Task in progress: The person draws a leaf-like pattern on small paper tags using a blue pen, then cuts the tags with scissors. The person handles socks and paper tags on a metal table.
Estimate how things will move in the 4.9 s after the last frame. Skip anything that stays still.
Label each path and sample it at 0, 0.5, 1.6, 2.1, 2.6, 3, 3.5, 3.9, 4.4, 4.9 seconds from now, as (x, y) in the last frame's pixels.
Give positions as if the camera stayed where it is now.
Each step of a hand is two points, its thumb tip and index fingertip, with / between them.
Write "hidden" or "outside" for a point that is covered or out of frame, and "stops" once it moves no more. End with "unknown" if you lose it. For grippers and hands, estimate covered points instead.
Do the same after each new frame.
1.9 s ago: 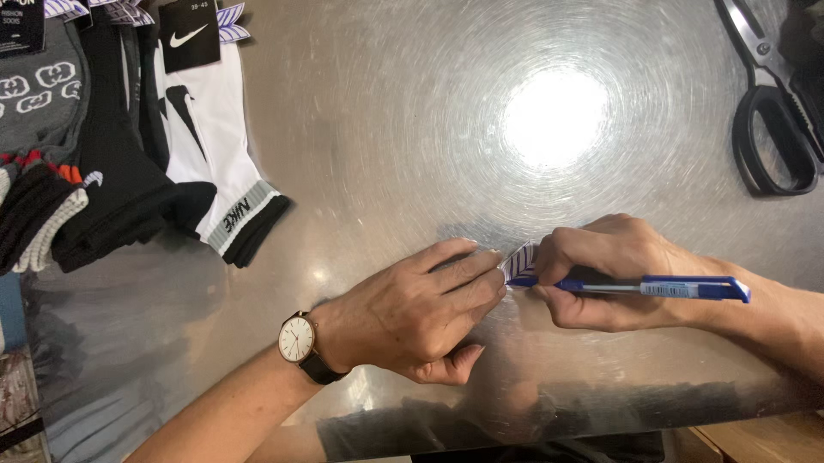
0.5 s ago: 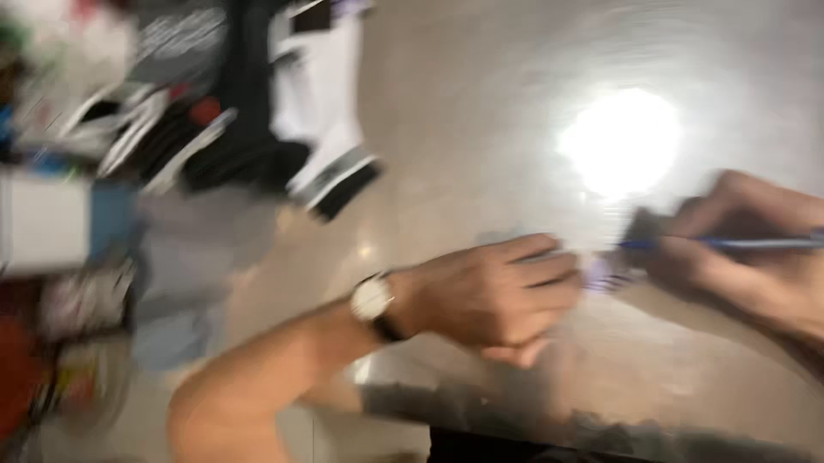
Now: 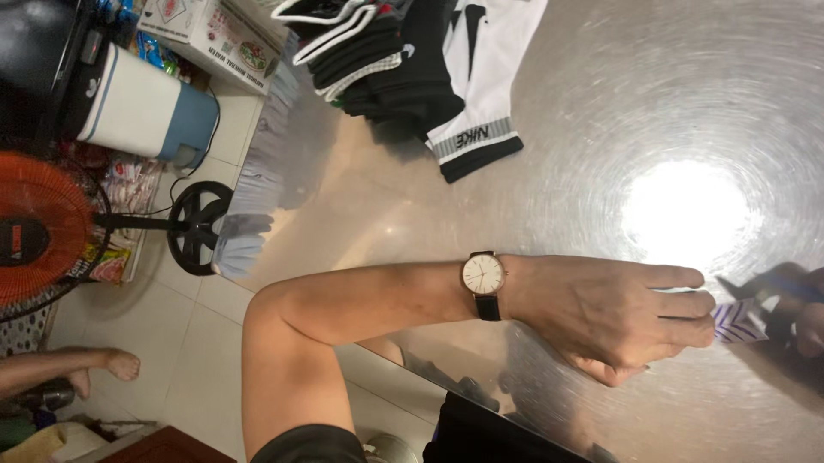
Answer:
leaf-patterned paper tag: (731, 322) (738, 306) (721, 266) stops
left hand: (630, 381)/(636, 337) (649, 378)/(701, 325) (702, 385)/(707, 303) (695, 381)/(664, 323) (697, 382)/(692, 312) (700, 383)/(691, 313) (698, 385)/(687, 315) (698, 385)/(702, 309) (696, 385)/(701, 310) (700, 383)/(691, 312)

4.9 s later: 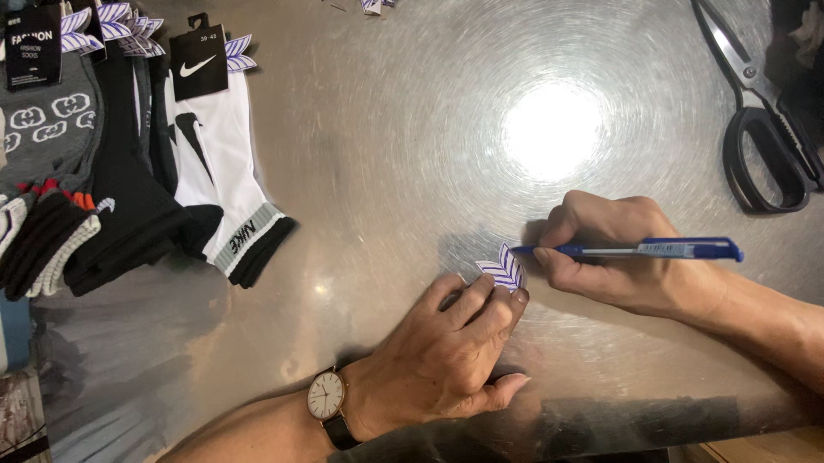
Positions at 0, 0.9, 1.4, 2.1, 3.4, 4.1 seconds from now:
left hand: (525, 386)/(504, 313) (522, 373)/(516, 290) (518, 373)/(513, 294) stops
right hand: (541, 264)/(553, 253) (552, 266)/(566, 256) (545, 263)/(559, 253) (549, 266)/(568, 260) (550, 283)/(569, 276) (552, 285)/(572, 278)

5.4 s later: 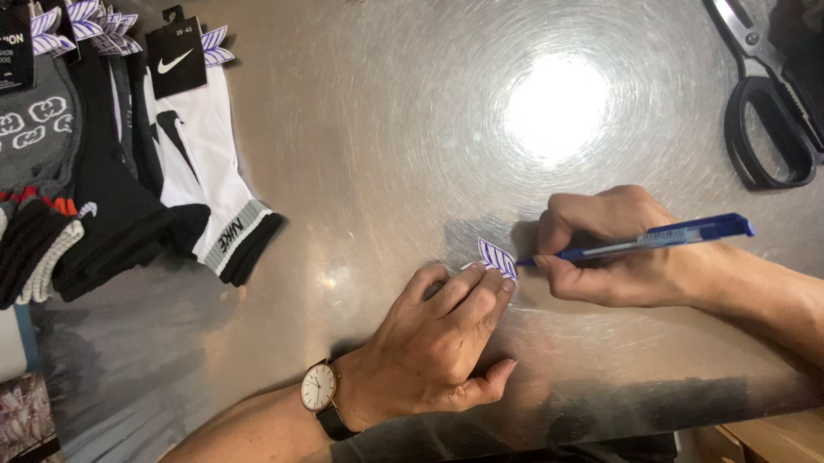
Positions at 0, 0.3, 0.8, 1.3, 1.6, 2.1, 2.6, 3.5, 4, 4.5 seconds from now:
blue ballpoint pen: (633, 244) (634, 250) (636, 222) (631, 242) (630, 241) (625, 238) (618, 238) (634, 243) (636, 239) (621, 273)
leaf-patterned paper tag: (496, 260) (495, 261) (507, 268) stops
left hand: (506, 372)/(501, 288) (506, 371)/(502, 287) (522, 384)/(510, 292) (524, 385)/(503, 297) (522, 386)/(501, 298) (521, 386)/(498, 301) (520, 389)/(495, 303) (517, 386)/(498, 302) (520, 383)/(494, 302) (519, 383)/(489, 310)
right hand: (542, 272)/(558, 263) (545, 279)/(567, 274) (550, 258)/(563, 251) (547, 272)/(561, 263) (540, 270)/(557, 258) (536, 267)/(553, 254) (529, 263)/(548, 252) (544, 273)/(564, 264) (543, 266)/(564, 256) (531, 287)/(550, 271)

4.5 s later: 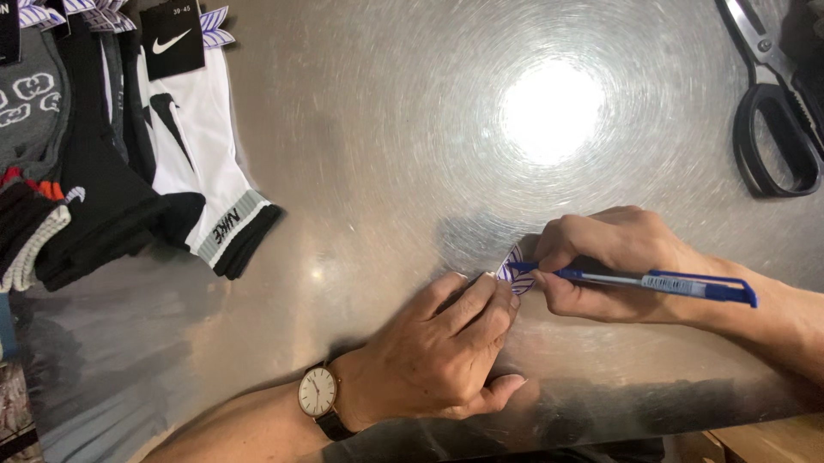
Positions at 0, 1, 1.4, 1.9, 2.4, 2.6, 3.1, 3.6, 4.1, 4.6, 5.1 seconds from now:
blue ballpoint pen: (632, 280) (638, 285) (638, 285) (632, 288) (641, 240) (639, 251) (636, 256) stops
leaf-patterned paper tag: (516, 270) (516, 271) (517, 270) (515, 270) (520, 256) stops
left hand: (522, 386)/(494, 312) (517, 386)/(479, 330) (516, 386)/(481, 326) (519, 393)/(494, 312) (530, 415)/(515, 289) (530, 415)/(514, 288) (531, 416)/(515, 291) (534, 418)/(518, 286) (533, 412)/(518, 287) (532, 412)/(517, 291) (522, 379)/(507, 314)
right hand: (539, 290)/(559, 275) (538, 280)/(565, 264) (535, 286)/(562, 267) (537, 277)/(560, 264) (546, 250)/(561, 239) (541, 254)/(560, 243) (540, 271)/(555, 259) (539, 280)/(560, 266) (540, 283)/(560, 269) (544, 289)/(561, 272) (547, 288)/(564, 273)

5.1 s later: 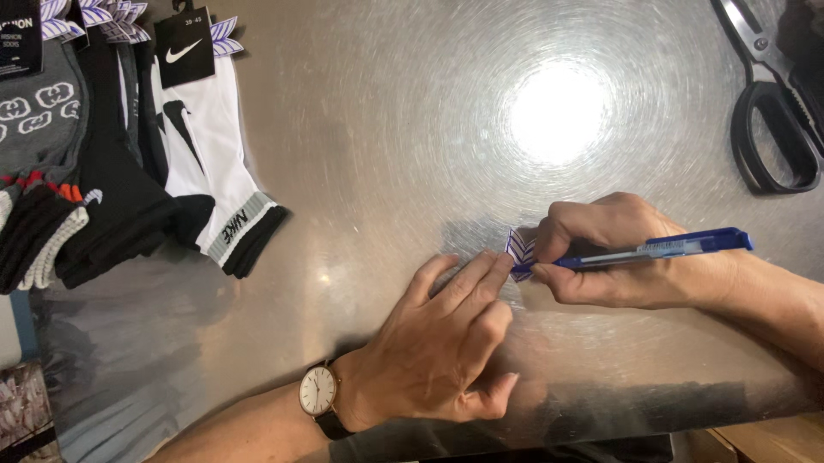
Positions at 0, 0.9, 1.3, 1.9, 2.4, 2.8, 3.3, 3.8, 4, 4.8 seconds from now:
blue ballpoint pen: (633, 255) (639, 259) (656, 234) (649, 257) (644, 249) (642, 244) (639, 271) (631, 235) (589, 227) (589, 227)
leaf-patterned paper tag: (519, 253) (522, 256) (517, 259) (502, 258) (505, 258) (511, 263) (505, 265) (506, 271) (524, 311) (482, 348)
left hand: (518, 375)/(502, 311) (485, 361)/(496, 306) (475, 352)/(509, 285) (478, 359)/(509, 286) (475, 361)/(507, 287) (486, 359)/(508, 296) (492, 361)/(505, 298) (487, 365)/(503, 309) (504, 412)/(509, 369) (308, 298)/(289, 283)
right hand: (542, 285)/(558, 270) (549, 290)/(564, 280) (560, 264)/(580, 262) (553, 281)/(571, 273) (545, 270)/(562, 258) (553, 229)/(561, 213) (548, 276)/(560, 264) (591, 202)/(600, 194) (579, 301)/(563, 293) outside

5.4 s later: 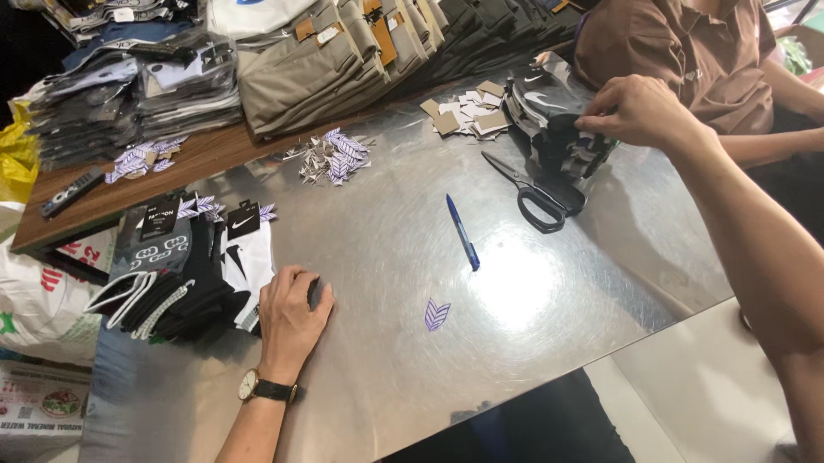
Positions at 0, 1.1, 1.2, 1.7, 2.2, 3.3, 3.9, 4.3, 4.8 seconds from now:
leaf-patterned paper tag: (436, 315) (436, 315) (438, 314) (505, 386) (401, 233) hidden (299, 183) (282, 184) (264, 180)
grey Nike socks with red band: (551, 103) (364, 312) (364, 312) (365, 311) (365, 309) (369, 309) (260, 246) (274, 241) (260, 237)
left hand: (327, 288)/(315, 277) (271, 273)/(269, 257) (305, 279)/(304, 262) (373, 277)/(363, 268) (369, 249)/(365, 249) (381, 265)/(371, 250) (270, 290)/(278, 288) (193, 257)/(148, 238) (221, 269)/(198, 243)
right hand: (579, 124)/(587, 116) (400, 324)/(397, 302) (429, 335)/(420, 317) (518, 406)/(504, 387) (413, 242)/(395, 238) (377, 229)/(380, 219) (280, 175)/(290, 169) (266, 210)/(261, 180) (260, 246)/(247, 215)

